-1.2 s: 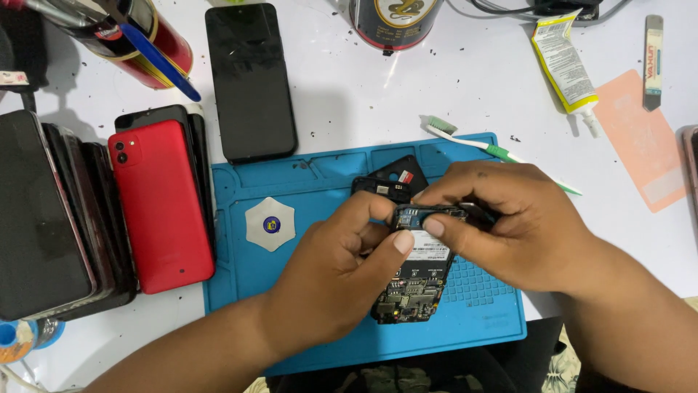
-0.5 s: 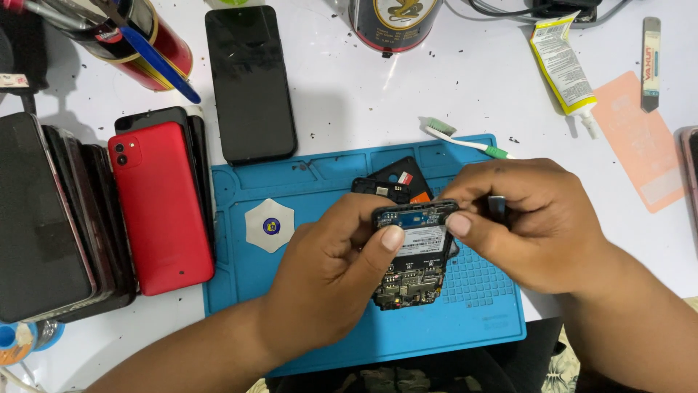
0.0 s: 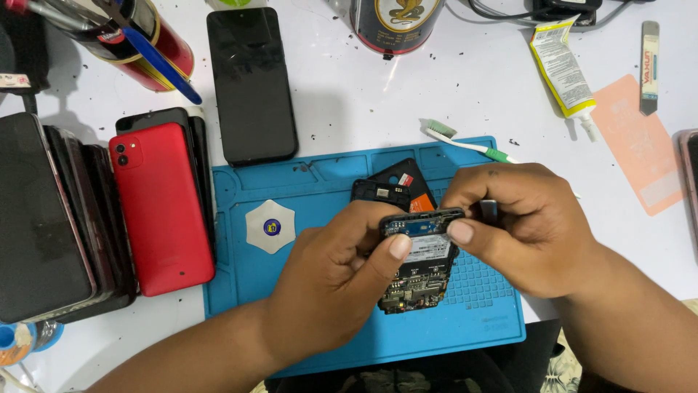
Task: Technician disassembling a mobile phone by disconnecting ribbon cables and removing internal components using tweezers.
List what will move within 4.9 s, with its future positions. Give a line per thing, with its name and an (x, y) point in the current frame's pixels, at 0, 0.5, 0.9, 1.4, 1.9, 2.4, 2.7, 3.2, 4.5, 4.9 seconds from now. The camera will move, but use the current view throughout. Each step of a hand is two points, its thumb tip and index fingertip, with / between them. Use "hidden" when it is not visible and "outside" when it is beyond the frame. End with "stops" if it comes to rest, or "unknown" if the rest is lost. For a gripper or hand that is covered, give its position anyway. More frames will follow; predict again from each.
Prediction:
opened phone with exposed circuit board: (418, 260) (423, 259) (422, 260) (428, 265) (424, 265) (425, 263) (424, 262) (424, 262) (428, 261) (432, 264)
metal tweezers: (489, 210) (497, 211) (501, 223) (512, 216) (514, 235) (518, 247) (520, 265) (524, 270) (533, 283) (537, 287)
left hand: (399, 243)/(409, 231) (407, 256)/(414, 235) (401, 249)/(414, 232) (394, 250)/(420, 230) (384, 242)/(415, 228) (384, 242)/(417, 227) (385, 241)/(413, 237) (385, 241)/(417, 214) (386, 246)/(416, 205) (392, 250)/(426, 247)
right hand: (453, 221)/(452, 224) (453, 218)/(458, 226) (454, 226)/(455, 227) (462, 219)/(460, 223) (455, 226)/(462, 229) (458, 231)/(460, 228) (458, 238)/(463, 229) (459, 238)/(463, 228) (462, 243)/(464, 229) (465, 248)/(466, 231)

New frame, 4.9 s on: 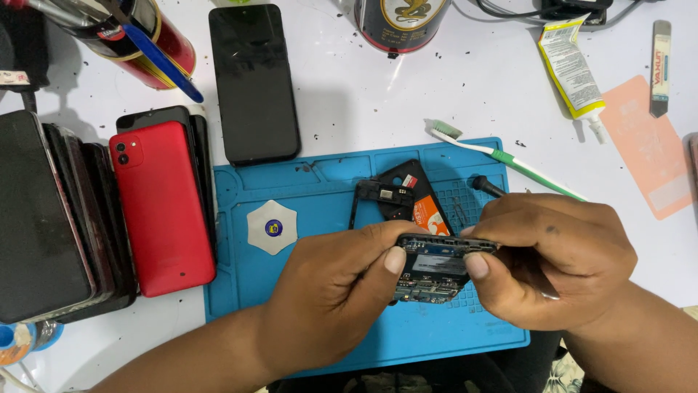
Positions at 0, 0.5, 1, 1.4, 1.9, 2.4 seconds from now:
opened phone with exposed circuit board: (437, 269) (462, 289) (464, 286) (459, 282) (459, 276) (458, 275)
metal tweezers: (546, 294) (567, 215) (563, 209) (564, 216) (570, 227) (578, 243)
left hand: (397, 254)/(431, 251) (403, 256)/(435, 230) (405, 255)/(435, 231) (402, 252)/(428, 222) (404, 252)/(426, 216) (399, 252)/(427, 216)
right hand: (472, 252)/(473, 234) (477, 231)/(479, 241) (473, 230)/(478, 237) (471, 230)/(472, 234) (478, 230)/(480, 235) (481, 235)/(477, 233)

